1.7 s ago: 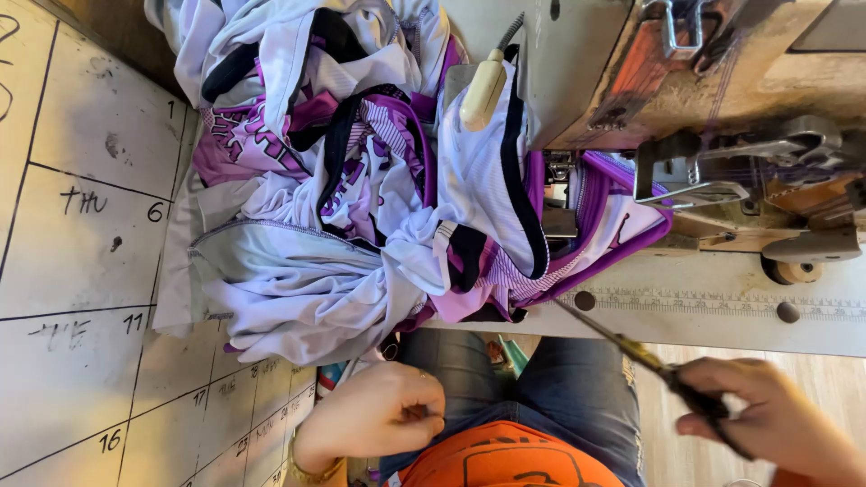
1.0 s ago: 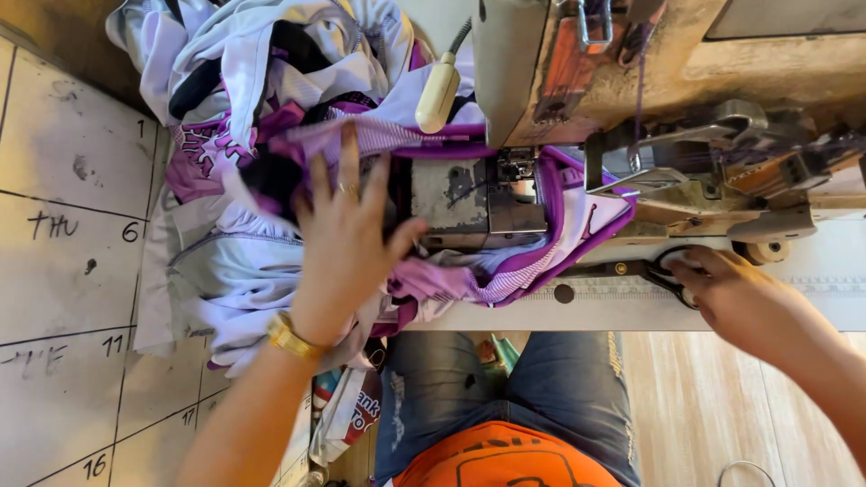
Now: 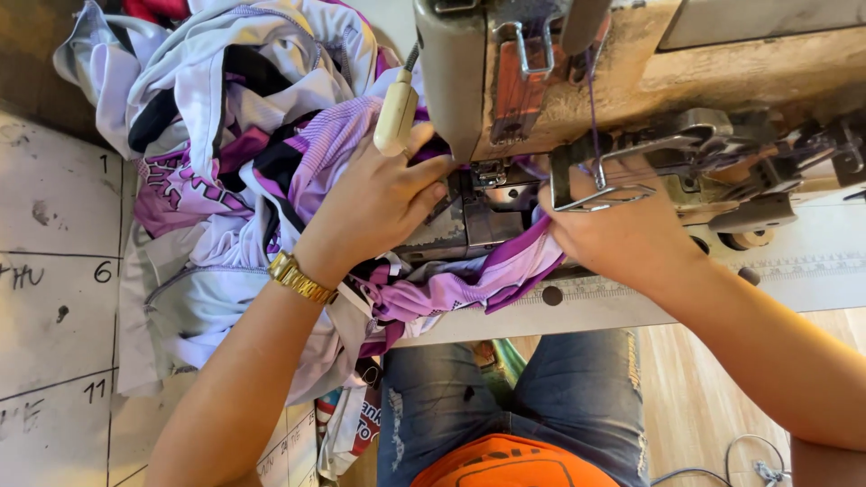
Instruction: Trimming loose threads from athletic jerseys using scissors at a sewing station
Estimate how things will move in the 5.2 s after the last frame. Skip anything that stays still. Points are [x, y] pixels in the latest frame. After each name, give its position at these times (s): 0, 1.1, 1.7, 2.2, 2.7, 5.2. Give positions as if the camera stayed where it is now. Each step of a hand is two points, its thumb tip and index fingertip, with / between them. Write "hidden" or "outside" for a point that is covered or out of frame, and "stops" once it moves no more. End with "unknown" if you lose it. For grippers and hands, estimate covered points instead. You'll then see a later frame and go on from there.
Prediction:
purple and white jersey: [399, 223] [403, 225] [405, 233] [415, 231] [403, 237] [406, 230]
left hand: [444, 184]/[450, 166] [445, 202]/[435, 155] [448, 166]/[436, 158] [446, 135]/[443, 95] [389, 224]/[417, 175] [462, 159]/[433, 119]
right hand: [561, 213]/[549, 186] [558, 239]/[559, 221] [549, 219]/[528, 185] [581, 172]/[542, 138] [574, 173]/[558, 147] [537, 193]/[516, 190]

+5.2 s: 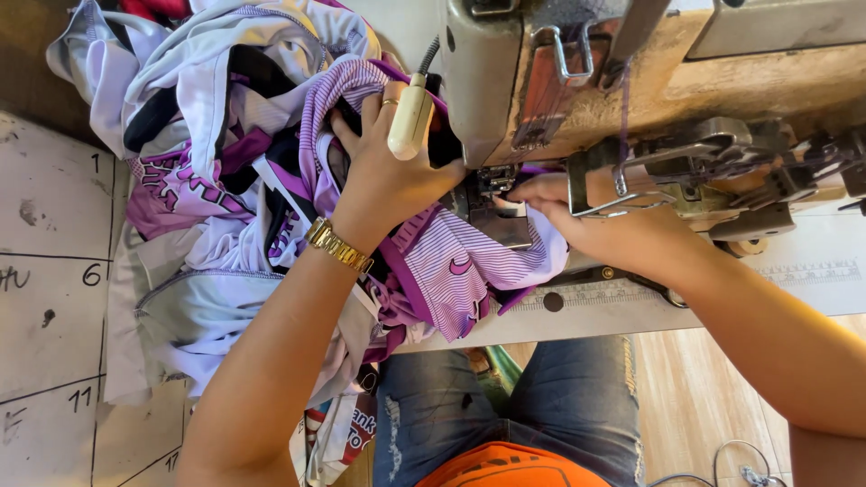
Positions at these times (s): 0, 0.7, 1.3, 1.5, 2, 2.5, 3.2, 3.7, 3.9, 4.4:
black-handled scissors: [622, 275] [622, 275] [622, 275] [622, 275] [630, 276] [626, 376] [538, 372] [536, 368] stops
purple and white jersey: [406, 237] [369, 248] [324, 282] [320, 281] [337, 288] [333, 293] [323, 298] stops
left hand: [465, 166]/[435, 125] [412, 268]/[382, 256] [345, 340]/[314, 309] [427, 297]/[426, 272] [366, 262]/[386, 273] [372, 263]/[389, 289] [384, 288]/[405, 310] [393, 300]/[407, 323] [381, 297]/[403, 313] [346, 308]/[392, 297]
right hand: [539, 201]/[518, 198] [490, 376]/[481, 342] [553, 309]/[547, 287] [635, 285]/[638, 269] [686, 296]/[662, 265] [680, 437]/[671, 427] [581, 430]/[590, 403] [570, 419]/[582, 398] [575, 418]/[582, 397] [587, 431]/[603, 389]

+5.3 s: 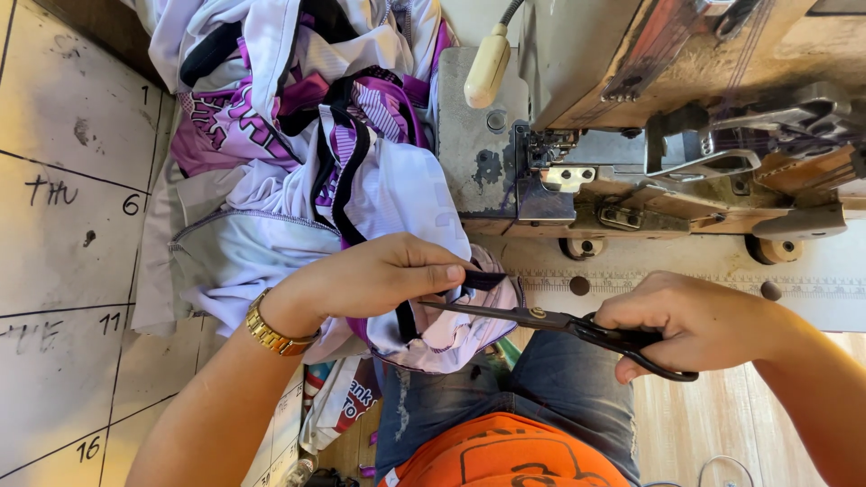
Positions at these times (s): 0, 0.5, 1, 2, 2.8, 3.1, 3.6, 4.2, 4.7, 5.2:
black-handled scissors: [566, 323] [589, 277] [533, 190] [627, 232] [599, 324] [595, 322] [586, 334] [591, 333] [589, 332] [581, 331]
purple and white jersey: [376, 243] [382, 238] [370, 254] [396, 244] [401, 240] stops
left hand: [464, 273]/[428, 291] [432, 375]/[409, 309] [363, 300]/[369, 302] [504, 289]/[477, 237] [504, 259]/[452, 224] [508, 260]/[450, 230] [513, 260]/[455, 228] [513, 275]/[464, 238] [518, 283]/[471, 242] [525, 291]/[483, 253]
right hand: [612, 376]/[631, 354] [584, 332]/[593, 314] [482, 277]/[502, 256] [555, 296]/[576, 282] [633, 396]/[620, 359] [621, 395]/[618, 359] [592, 397]/[597, 365] [609, 401]/[608, 369] [617, 401]/[600, 374] [606, 401]/[594, 371]

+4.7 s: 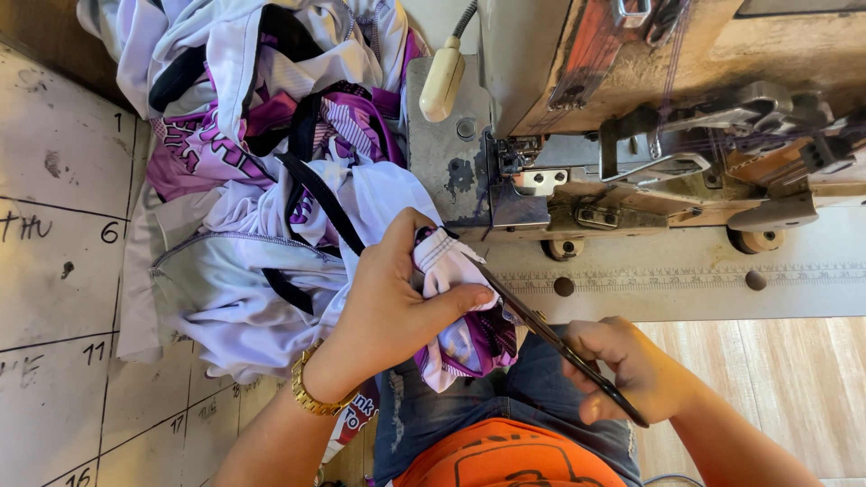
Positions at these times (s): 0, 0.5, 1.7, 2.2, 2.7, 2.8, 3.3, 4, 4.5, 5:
black-handled scissors: [558, 341] [548, 340] [607, 313] [628, 272] [661, 317] stops
purple and white jersey: [372, 257] [371, 257] [367, 262] [295, 223] [304, 249] [293, 208] [239, 175] [301, 181] [301, 180] [309, 186]
left hand: [487, 294]/[438, 256] [494, 302]/[450, 267] [418, 285]/[393, 258] [90, 67]/[41, 3] [312, 185]/[317, 185] [208, 114]/[235, 75] unknown
right hand: [591, 409]/[579, 379] [581, 408]/[573, 376] [614, 367]/[617, 333] [679, 283]/[653, 257] [546, 330]/[524, 301] [480, 345]/[456, 292] [438, 401]/[467, 374] [531, 313]/[520, 233] [518, 365]/[508, 289] [576, 291]/[554, 278]

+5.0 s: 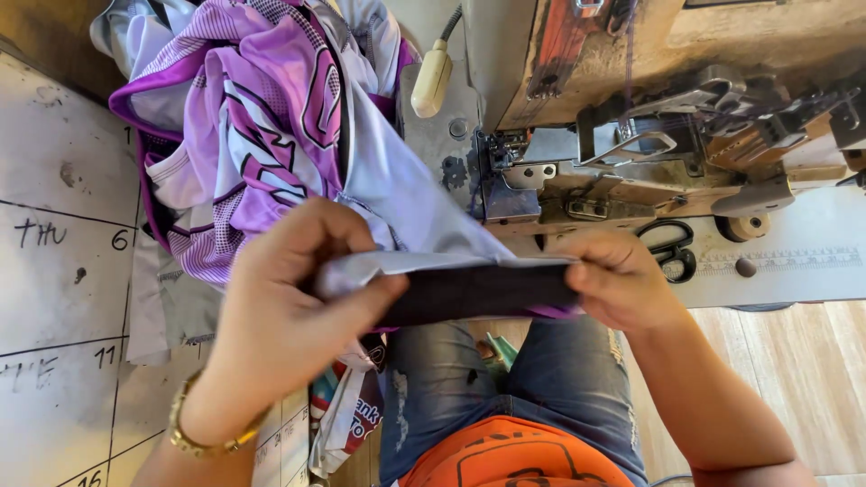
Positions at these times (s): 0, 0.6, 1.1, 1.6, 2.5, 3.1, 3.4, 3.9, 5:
purple and white jersey: [311, 176] [313, 180] [310, 182] [292, 148] [323, 158] [322, 159] [320, 161] [317, 158] [298, 199]
left hand: [392, 286]/[368, 266] [403, 336]/[396, 288] [367, 352]/[372, 351] [385, 226]/[382, 219] [466, 103]/[471, 62] [471, 105]/[467, 53] [470, 102]/[459, 56] [464, 91]/[460, 55] [244, 425]/[280, 368]
right hand: [565, 271]/[544, 261] [551, 267]/[538, 227] [572, 245]/[546, 240] [460, 383]/[436, 362] [521, 232]/[494, 231] [522, 226]/[494, 227] [521, 218]/[493, 221] [518, 212]/[490, 212] [495, 210]/[475, 212]

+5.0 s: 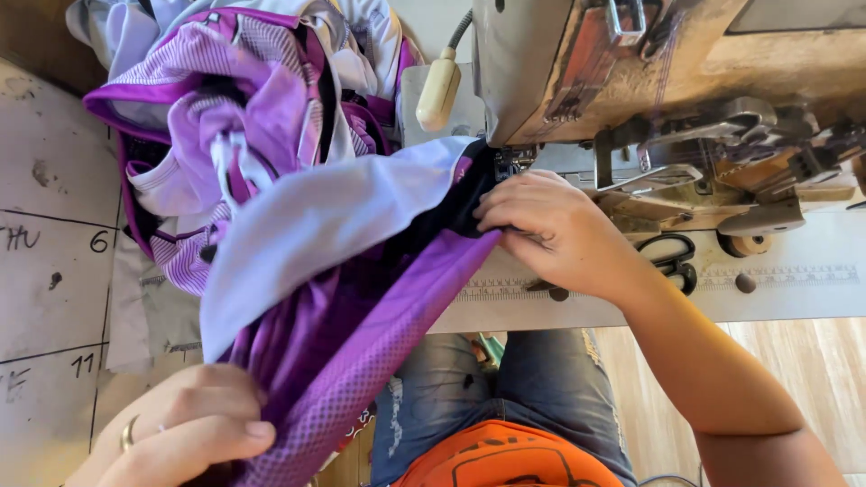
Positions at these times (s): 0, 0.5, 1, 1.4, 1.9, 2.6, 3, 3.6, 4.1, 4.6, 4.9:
purple and white jersey: [291, 223] [295, 226] [324, 193] [322, 191] [318, 186] [315, 173] [316, 172] [317, 174] [295, 200] [300, 222] [303, 225]
left hand: [228, 486]/[269, 416] [332, 459]/[339, 440] [496, 188]/[491, 150] [482, 184]/[484, 146] [482, 167]/[483, 131] [475, 127]/[479, 88] [470, 110]/[474, 68] [465, 154]/[454, 126] [315, 357]/[323, 361] [341, 414]/[311, 417] [407, 465]/[356, 457]
right hand: [499, 231]/[479, 233] [463, 322]/[442, 313] [525, 353]/[496, 345] [531, 347]/[502, 347] [521, 323]/[498, 324] [521, 263]/[493, 268] [530, 242]/[497, 243] [519, 223]/[492, 224] [497, 228]/[481, 232] [490, 265]/[465, 260] [456, 356]/[434, 346]

